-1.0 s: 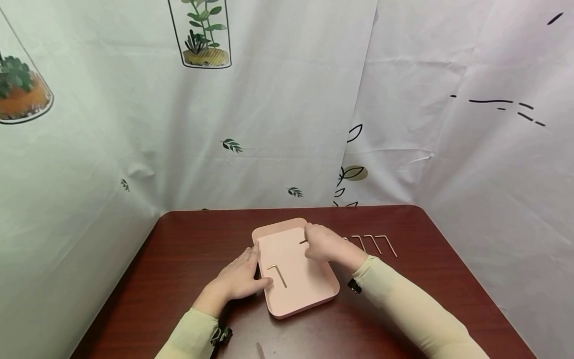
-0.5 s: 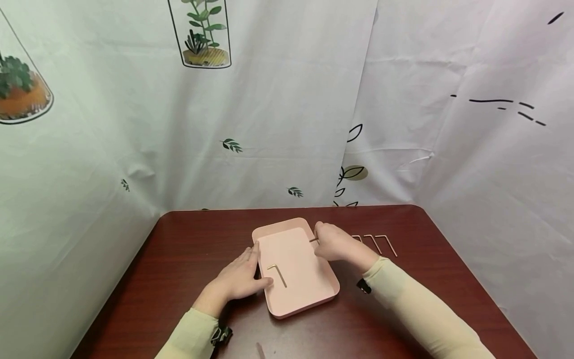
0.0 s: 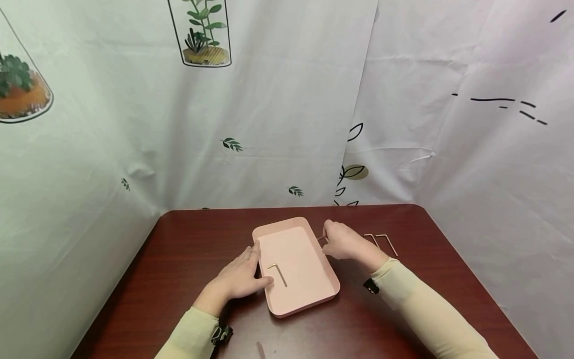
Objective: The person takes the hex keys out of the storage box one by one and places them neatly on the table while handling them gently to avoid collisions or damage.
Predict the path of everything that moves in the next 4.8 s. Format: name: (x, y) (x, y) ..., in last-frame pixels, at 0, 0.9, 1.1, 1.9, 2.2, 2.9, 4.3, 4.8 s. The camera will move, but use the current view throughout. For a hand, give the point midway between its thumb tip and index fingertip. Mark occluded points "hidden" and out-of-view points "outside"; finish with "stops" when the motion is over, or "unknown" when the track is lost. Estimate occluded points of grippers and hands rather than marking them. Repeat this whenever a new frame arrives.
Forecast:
brass-colored L-shaped hex key: (322, 238) (334, 238) (337, 237) (349, 237) (352, 238) (365, 239) (388, 236) (393, 236)
right hand: (324, 246) (338, 245) (340, 244) (352, 245) (355, 246) (368, 246) (391, 243) (399, 242)

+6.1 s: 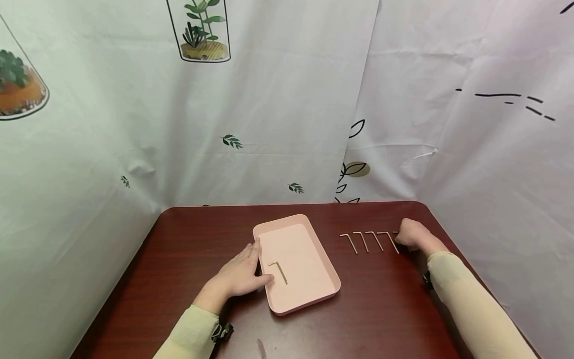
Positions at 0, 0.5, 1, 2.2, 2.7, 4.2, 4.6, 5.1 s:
right hand: (403, 243) (402, 243) (400, 240) (384, 226) (369, 226) (332, 233) (324, 237) (315, 242)

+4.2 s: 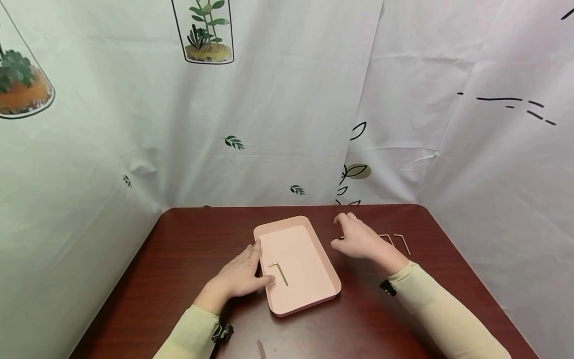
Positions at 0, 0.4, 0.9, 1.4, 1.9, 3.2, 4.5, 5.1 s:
right hand: (333, 235) (325, 238) (316, 243) (307, 247) (298, 249) (279, 263) (273, 257) (270, 260)

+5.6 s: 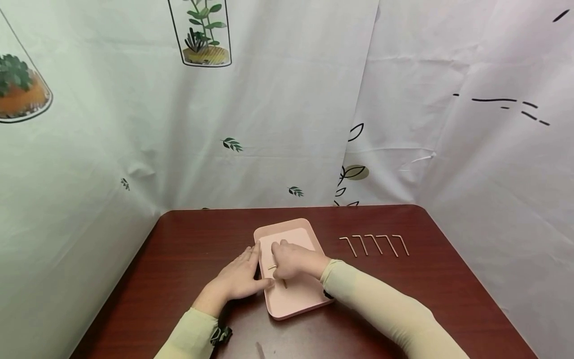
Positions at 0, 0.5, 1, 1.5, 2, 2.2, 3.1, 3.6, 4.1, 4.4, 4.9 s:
brass-colored L-shaped hex key: (283, 279) (275, 268) (276, 267) (277, 264) (277, 264) (277, 264) (280, 258) (284, 252) (289, 249) (293, 247) (299, 246)
right hand: (271, 270) (275, 272) (277, 268) (279, 267) (277, 266) (276, 264) (280, 260) (284, 256) (289, 254) (293, 253) (299, 252)

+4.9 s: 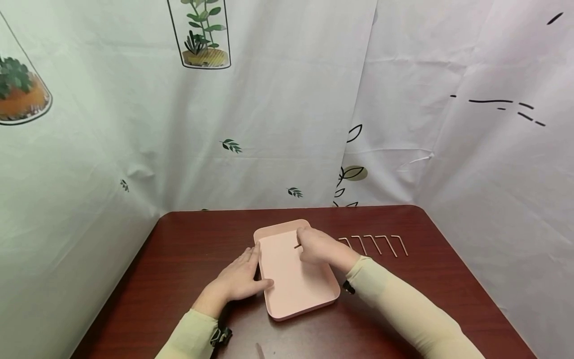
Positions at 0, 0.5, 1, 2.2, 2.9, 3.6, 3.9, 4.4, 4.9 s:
brass-colored L-shaped hex key: (299, 246) (304, 244) (308, 242) (324, 241) (333, 239) (346, 239) (351, 238) (358, 237) (365, 237)
right hand: (299, 252) (304, 251) (309, 249) (325, 247) (334, 246) (348, 246) (352, 245) (359, 245) (366, 245)

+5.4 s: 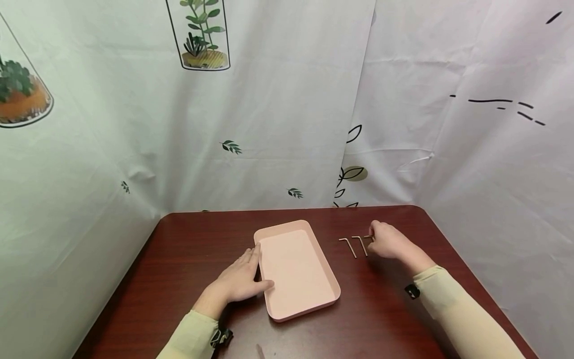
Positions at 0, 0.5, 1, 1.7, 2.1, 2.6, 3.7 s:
brass-colored L-shaped hex key: (370, 237) (377, 237) (384, 237) (397, 237) (404, 236) stops
right hand: (373, 244) (378, 244) (386, 243) (400, 243) (406, 242) (413, 243) (415, 243)

